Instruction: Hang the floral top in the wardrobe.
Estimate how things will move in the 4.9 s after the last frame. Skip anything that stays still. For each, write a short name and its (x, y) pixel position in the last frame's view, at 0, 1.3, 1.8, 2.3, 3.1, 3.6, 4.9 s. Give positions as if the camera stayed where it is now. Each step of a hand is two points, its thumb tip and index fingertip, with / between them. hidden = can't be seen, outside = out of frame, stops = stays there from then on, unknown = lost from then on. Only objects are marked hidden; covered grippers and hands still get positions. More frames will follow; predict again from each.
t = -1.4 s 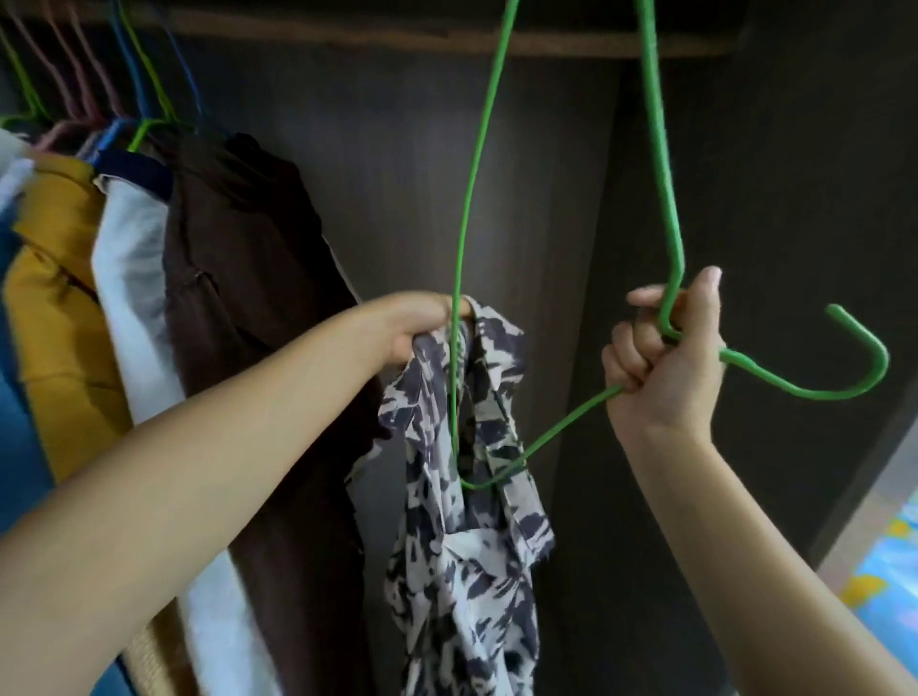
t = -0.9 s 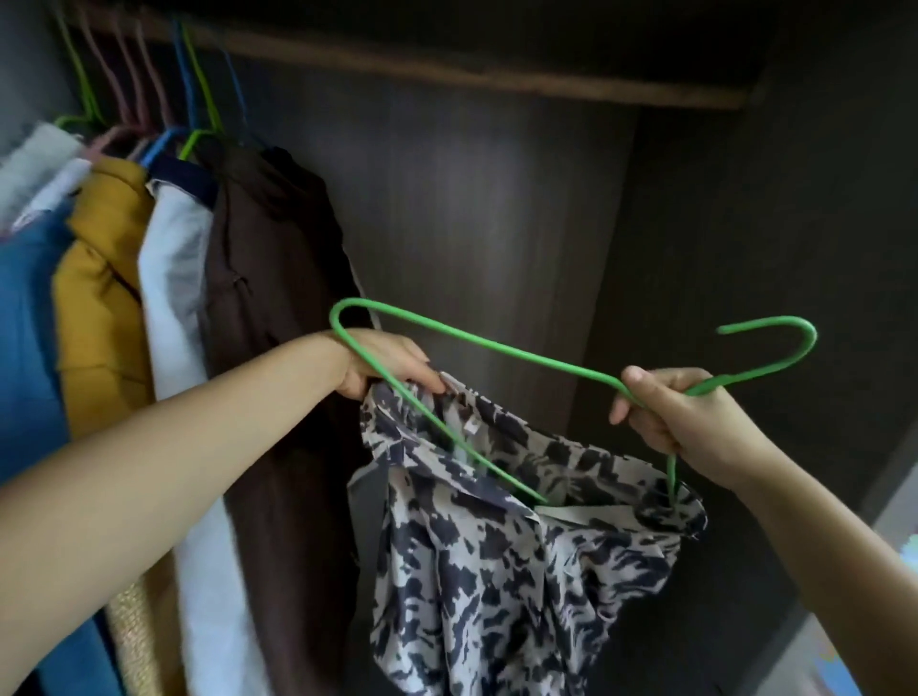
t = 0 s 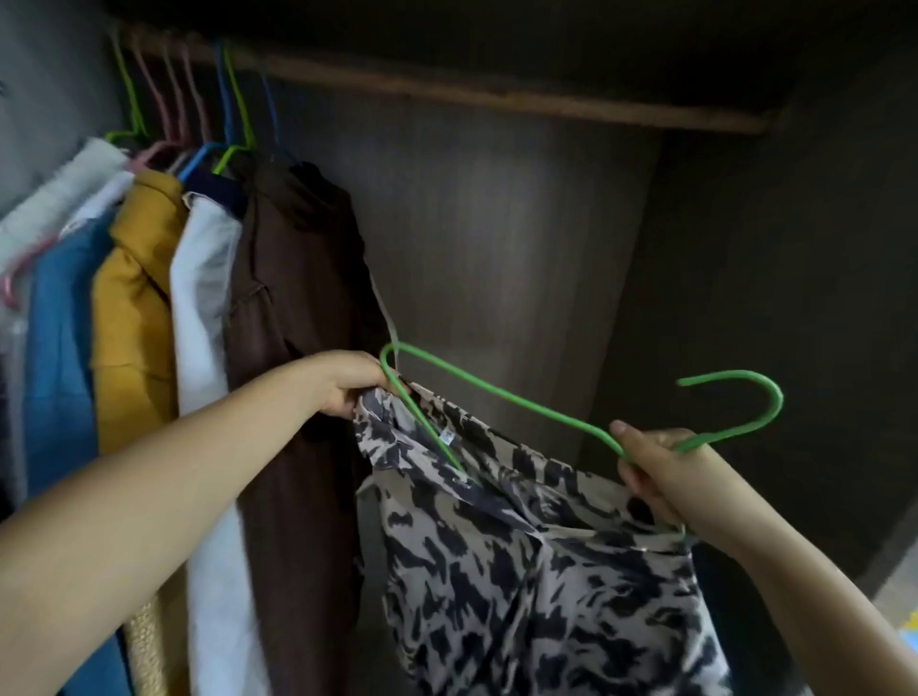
black-and-white patterned top: (531, 588) (457, 612) (514, 604) (571, 600) (590, 551) (535, 546) (517, 515)
green clothes hanger: (610, 442) (571, 460) (548, 416) (589, 409) (639, 375) (526, 324) (554, 315)
left hand: (396, 401)/(403, 403) (482, 430)/(475, 444) (470, 421)/(480, 416) (500, 417)/(512, 402) (463, 379)/(461, 377) (395, 370)/(393, 390) (413, 351)/(398, 379)
right hand: (608, 421)/(638, 491) (570, 615)/(587, 628) (658, 470)/(660, 454) (670, 433)/(679, 366) (639, 332)/(636, 363) (727, 436)/(715, 459) (602, 351)/(594, 325)

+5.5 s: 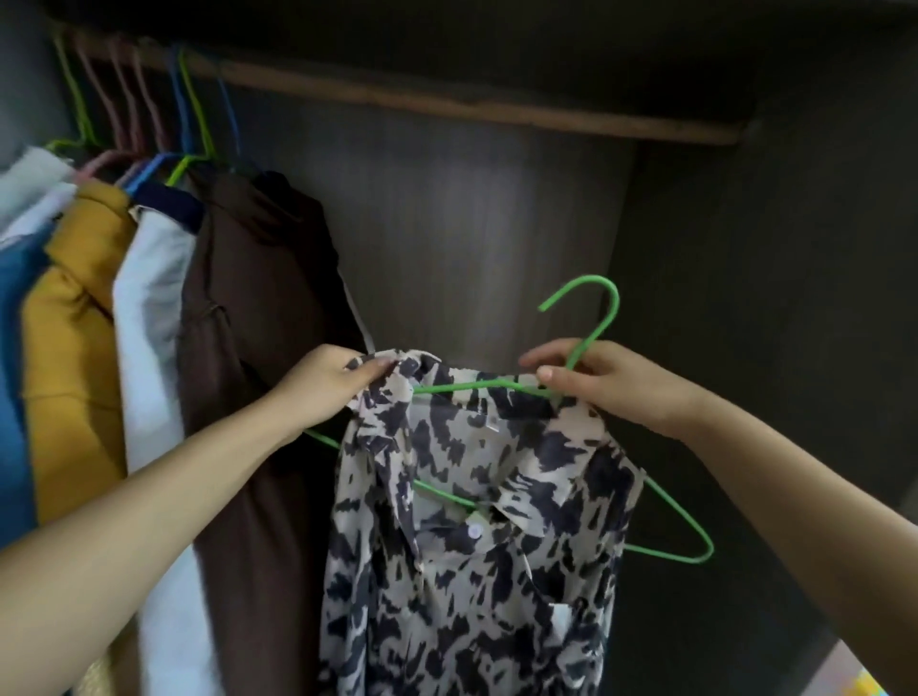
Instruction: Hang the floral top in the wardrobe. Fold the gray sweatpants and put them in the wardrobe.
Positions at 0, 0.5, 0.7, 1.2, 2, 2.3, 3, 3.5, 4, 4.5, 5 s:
black-and-white patterned top: (480, 567) (503, 583) (534, 573) (554, 566) (454, 510) (373, 425) (317, 372) (335, 427) (335, 427) hidden hidden
green clothes hanger: (538, 390) (542, 406) (571, 381) (575, 401) (504, 334) (340, 240) (264, 170) (268, 185) hidden hidden hidden
left hand: (390, 351)/(369, 388) (438, 364)/(409, 395) (419, 356)/(409, 356) (583, 425)/(568, 458) (540, 347)/(526, 381) (353, 272)/(359, 271) (231, 216)/(236, 191) (354, 367)/(370, 336) outside/(567, 667) outside unknown
right hand: (536, 372)/(517, 371) (520, 361)/(509, 391) (551, 332)/(539, 363) (533, 333)/(544, 387) (487, 247)/(496, 293) (352, 208)/(356, 197) (280, 251)/(260, 188) (397, 363)/(391, 310) outside unknown

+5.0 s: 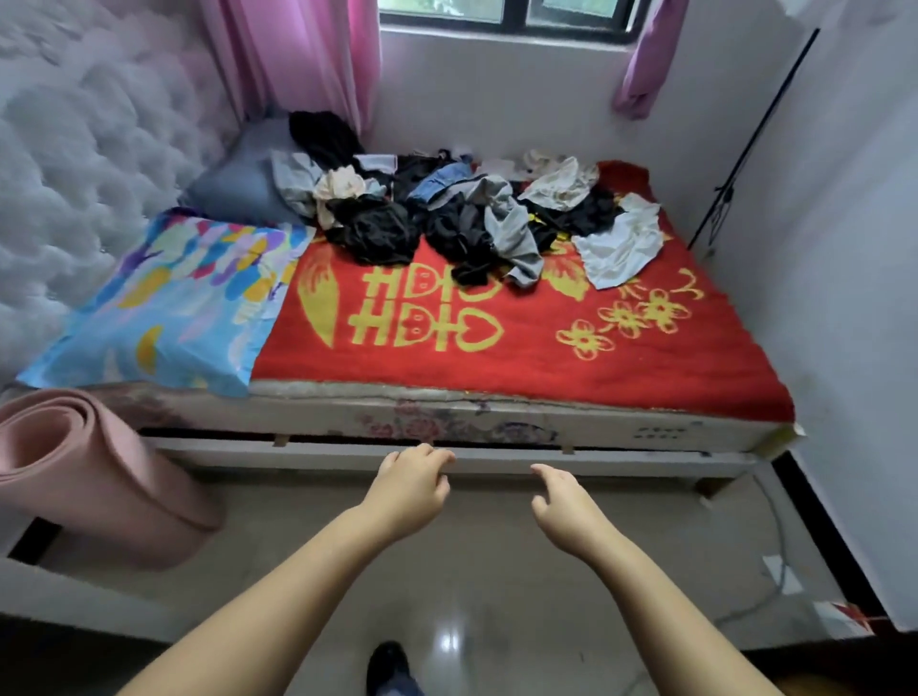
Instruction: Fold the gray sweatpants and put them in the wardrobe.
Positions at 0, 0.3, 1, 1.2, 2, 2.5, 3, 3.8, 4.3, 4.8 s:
gray sweatpants: (509, 230) (509, 230) (509, 230) (509, 230) (509, 230) (514, 236) (528, 222) (523, 253) (511, 257) (527, 204)
left hand: (442, 471)/(453, 452) (462, 379)/(471, 371) (539, 269)/(541, 269) (546, 261)/(548, 262) (518, 253)/(499, 234) (511, 267)/(506, 266) (551, 277)/(543, 276) (517, 257)/(534, 248) (493, 210)/(490, 227) (526, 161)/(542, 158)
right hand: (539, 494)/(533, 462) (540, 404)/(537, 384) (587, 284)/(581, 278) (591, 272)/(582, 269) (545, 311)/(546, 304) (545, 308)/(544, 299) (529, 246)/(524, 251) (551, 238)/(531, 259) (528, 252)/(525, 261) (553, 217)/(544, 177)

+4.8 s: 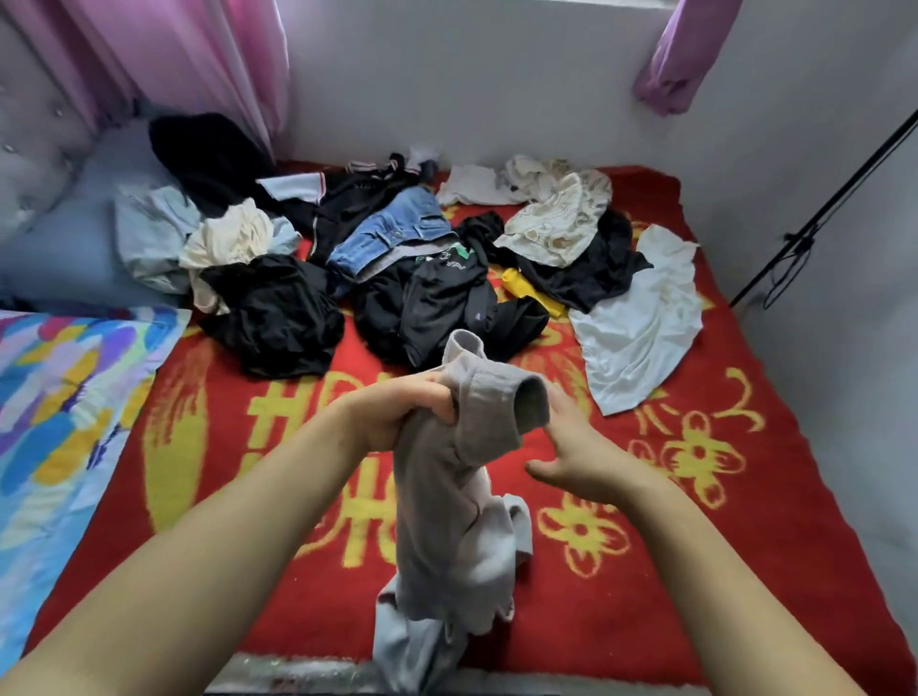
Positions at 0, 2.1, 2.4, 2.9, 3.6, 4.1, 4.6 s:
gray sweatpants: (452, 502) (346, 402) (325, 451) (330, 478) (485, 481) (520, 497) (473, 494)
left hand: (443, 423)/(485, 412) (464, 180)/(487, 146) (430, 478)/(437, 488) (494, 523)/(442, 515) (703, 586)/(667, 531) (441, 591)/(444, 577) (300, 578)/(301, 565)
right hand: (521, 461)/(504, 373) (436, 452)/(417, 420) (573, 628)/(564, 601) (464, 466)/(480, 467) (657, 480)/(655, 480) (544, 546)/(533, 525) (469, 572)/(464, 530)

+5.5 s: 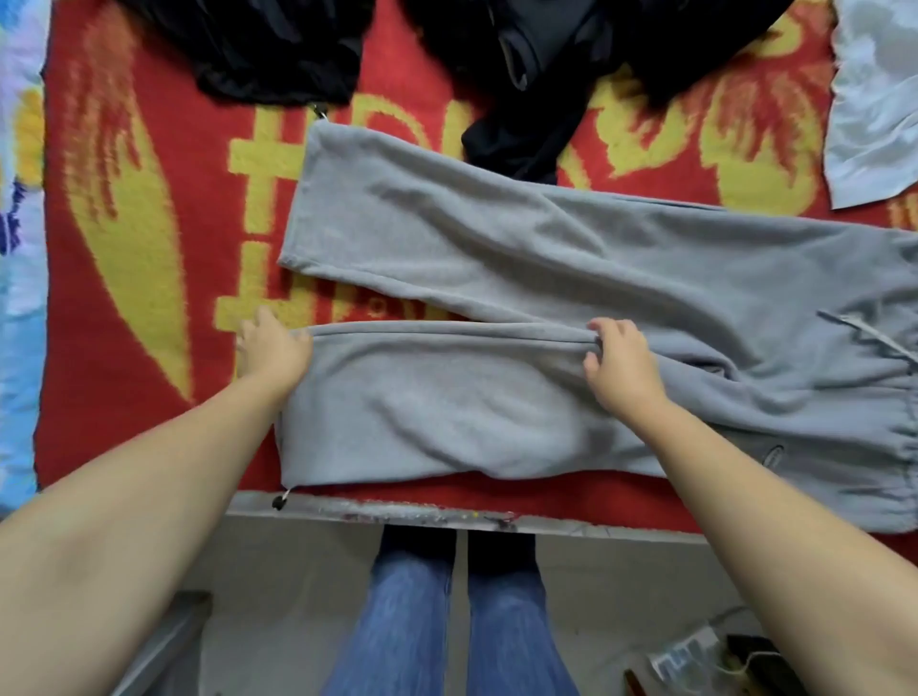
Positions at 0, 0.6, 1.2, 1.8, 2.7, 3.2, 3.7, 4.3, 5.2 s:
gray sweatpants: (602, 316) (604, 348) (619, 351) (599, 332) (600, 355) (596, 419) (595, 406) (683, 444) (646, 433)
left hand: (301, 337)/(272, 322) (243, 389)/(223, 395) (431, 472)/(444, 464) (368, 293)/(378, 285) (311, 182)/(330, 169) (304, 468)/(351, 436) (675, 434)/(666, 423) (752, 478)/(739, 469) (580, 492)/(576, 461)
right hand: (594, 356)/(593, 331) (659, 482)/(654, 486) (648, 499)/(649, 521) (588, 346)/(582, 350) (676, 237)/(671, 217) (564, 489)/(555, 481) (888, 364)/(865, 326) outside outside

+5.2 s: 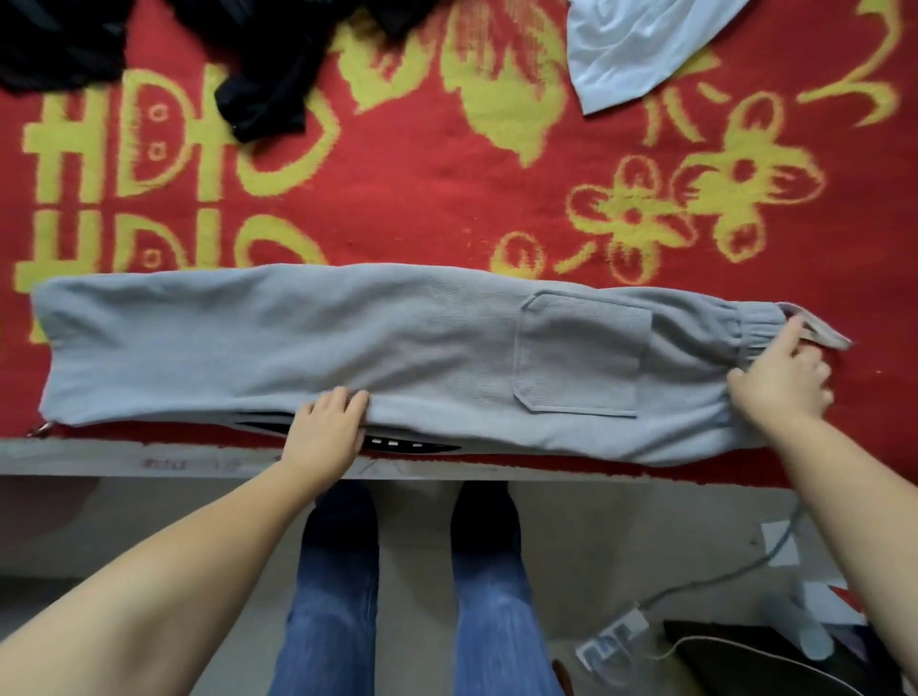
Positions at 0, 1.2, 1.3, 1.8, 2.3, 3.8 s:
gray sweatpants: (416, 359) (365, 353) (347, 352) (424, 368) (385, 362) (287, 362)
left hand: (354, 423)/(357, 395) (67, 306)/(57, 313) (28, 289)/(28, 297) (81, 349)/(52, 361) (590, 378)/(588, 316) (405, 341)/(373, 307)
right hand: (735, 371)/(800, 323) (273, 446)/(244, 392) (265, 446)/(233, 394) (304, 438)/(303, 406) (749, 362)/(799, 338) (496, 357)/(503, 348)

